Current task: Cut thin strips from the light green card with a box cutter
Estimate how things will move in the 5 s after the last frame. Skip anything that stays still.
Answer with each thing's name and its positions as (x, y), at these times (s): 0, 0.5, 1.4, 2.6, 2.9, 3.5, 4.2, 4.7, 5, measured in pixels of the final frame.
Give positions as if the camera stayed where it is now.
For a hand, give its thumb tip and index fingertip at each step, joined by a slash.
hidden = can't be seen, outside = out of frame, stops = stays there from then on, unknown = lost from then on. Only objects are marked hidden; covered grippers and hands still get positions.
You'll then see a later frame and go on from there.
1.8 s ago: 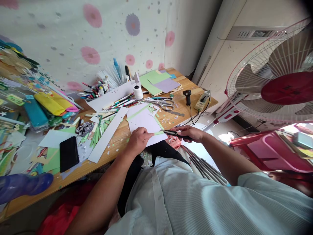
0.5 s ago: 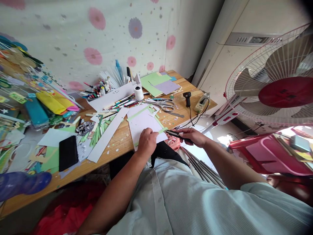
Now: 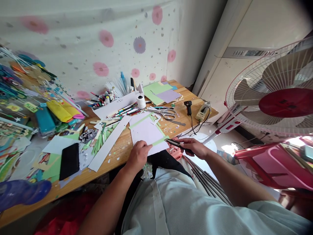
black box cutter: (179, 146) (178, 145) (177, 147) (172, 153) (171, 154) (169, 154) (167, 156) (164, 158) (164, 159)
left hand: (148, 148)/(154, 146) (152, 146)/(156, 146) (152, 145)/(158, 144) (149, 152)/(153, 149) (148, 152)/(152, 151) (144, 155)/(149, 154) (145, 155)/(149, 157) (144, 155)/(149, 158) (146, 149)/(153, 149)
right hand: (180, 145)/(174, 142) (179, 144)/(173, 141) (177, 146)/(172, 143) (172, 152)/(170, 150) (172, 153)/(169, 151) (170, 154)/(167, 152) (167, 156)/(164, 153) (163, 159)/(161, 156) (163, 159)/(161, 156)

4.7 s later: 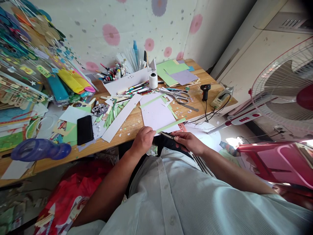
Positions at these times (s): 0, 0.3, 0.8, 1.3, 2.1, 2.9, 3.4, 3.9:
black box cutter: (173, 138) (173, 139) (173, 140) (172, 140) (171, 141) (166, 143) (168, 146) (176, 141)
left hand: (154, 133)/(157, 137) (156, 128)/(162, 129) (159, 128)/(166, 130) (157, 128)/(166, 130) (158, 128)/(165, 130) (159, 130)/(165, 130) (160, 129)/(161, 129) (159, 126)/(158, 128)
right hand: (173, 139)/(170, 136) (173, 139)/(169, 136) (172, 139)/(170, 137) (172, 140)/(168, 137) (170, 141)/(167, 138) (165, 144)/(161, 141) (172, 146)/(167, 144) (181, 143)/(175, 141)

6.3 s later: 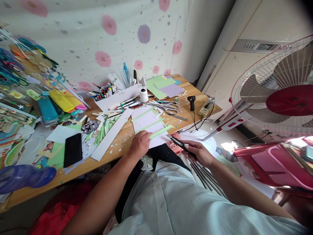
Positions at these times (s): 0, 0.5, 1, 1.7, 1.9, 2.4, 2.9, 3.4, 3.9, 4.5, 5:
black box cutter: (181, 146) (184, 143) (183, 142) (184, 142) (184, 143) (183, 144) (181, 144) (180, 144) (181, 141) (180, 138) (182, 139)
light green card strip: (160, 132) (160, 131) (160, 131) (159, 141) (159, 144) (155, 149) (153, 150) (154, 142) (155, 135) (156, 135) (157, 137)
left hand: (149, 138)/(153, 134) (152, 138)/(155, 132) (153, 137)/(154, 136) (146, 135)/(151, 137) (147, 137)/(151, 137) (141, 143)/(145, 142) (139, 145)/(143, 145) (141, 142)/(143, 143) (146, 139)/(147, 139) (145, 138)/(148, 136) (147, 139)/(149, 137)
right hand: (184, 145)/(178, 142) (187, 141)/(181, 137) (186, 142)/(181, 138) (186, 141)/(180, 137) (186, 142)/(180, 137) (185, 142)/(180, 138) (182, 144)/(177, 139) (182, 144)/(177, 138) (183, 140)/(179, 136) (182, 138)/(177, 134) (184, 139)/(178, 137)

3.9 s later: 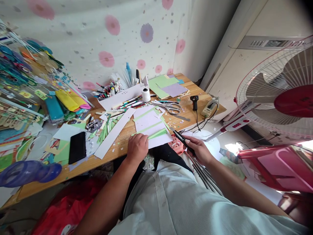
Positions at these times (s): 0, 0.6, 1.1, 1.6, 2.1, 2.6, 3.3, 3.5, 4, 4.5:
light green card strip: (156, 134) (159, 134) (161, 136) (163, 135) (164, 135) (165, 135) (165, 135) (165, 136) (165, 136) (164, 137)
left hand: (147, 139)/(148, 138) (146, 138)/(150, 135) (149, 139)/(151, 137) (155, 139)/(160, 134) (155, 138)/(160, 134) (155, 141)/(161, 137) (156, 138)/(161, 135) stops

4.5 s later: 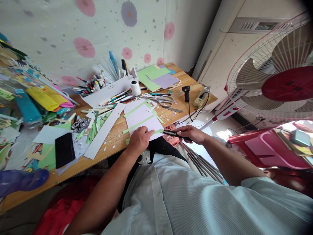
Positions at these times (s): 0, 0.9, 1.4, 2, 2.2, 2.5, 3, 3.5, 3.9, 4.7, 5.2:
black box cutter: (176, 135) (178, 134) (176, 135) (176, 137) (176, 138) (174, 139) (171, 139) (169, 138) (174, 142) (176, 139) (179, 131)
light green card strip: (154, 133) (153, 133) (152, 134) (154, 134) (154, 134) (155, 133) (145, 138) (145, 138) (149, 135) (145, 125) (152, 134)
thin light green strip: hidden hidden hidden hidden hidden hidden (144, 130) (134, 123) (139, 127) stops
left hand: (150, 134)/(154, 131) (146, 137)/(152, 135) (147, 136)/(151, 136) (148, 136)/(153, 136) (150, 135)/(154, 134) (149, 135)/(153, 132) (141, 132)/(145, 129) (134, 130)/(137, 125) (143, 138)/(144, 131) (140, 131)/(142, 129) (145, 137)/(147, 136)
right hand: (177, 134)/(171, 132) (179, 134)/(174, 131) (177, 136)/(172, 133) (177, 137)/(172, 134) (176, 137)/(171, 134) (174, 138)/(170, 135) (172, 138)/(168, 135) (171, 138)/(167, 135) (174, 141)/(170, 139) (177, 138)/(172, 135) (182, 131)/(177, 128)

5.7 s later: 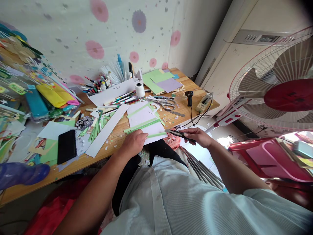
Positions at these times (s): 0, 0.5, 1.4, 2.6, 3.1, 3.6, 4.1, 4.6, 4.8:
black box cutter: (180, 134) (181, 135) (180, 134) (183, 137) (184, 139) (183, 139) (179, 141) (176, 144) (174, 145)
left hand: (145, 138)/(148, 138) (147, 135)/(153, 133) (150, 137)/(156, 136) (153, 142)/(156, 138) stops
right hand: (184, 135)/(178, 132) (184, 134)/(179, 132) (181, 133)/(177, 131) (185, 137)/(180, 134) (185, 138)/(180, 136) (182, 139)/(181, 140) (180, 140)/(179, 142) (176, 143)/(174, 145) (173, 144)/(172, 146)

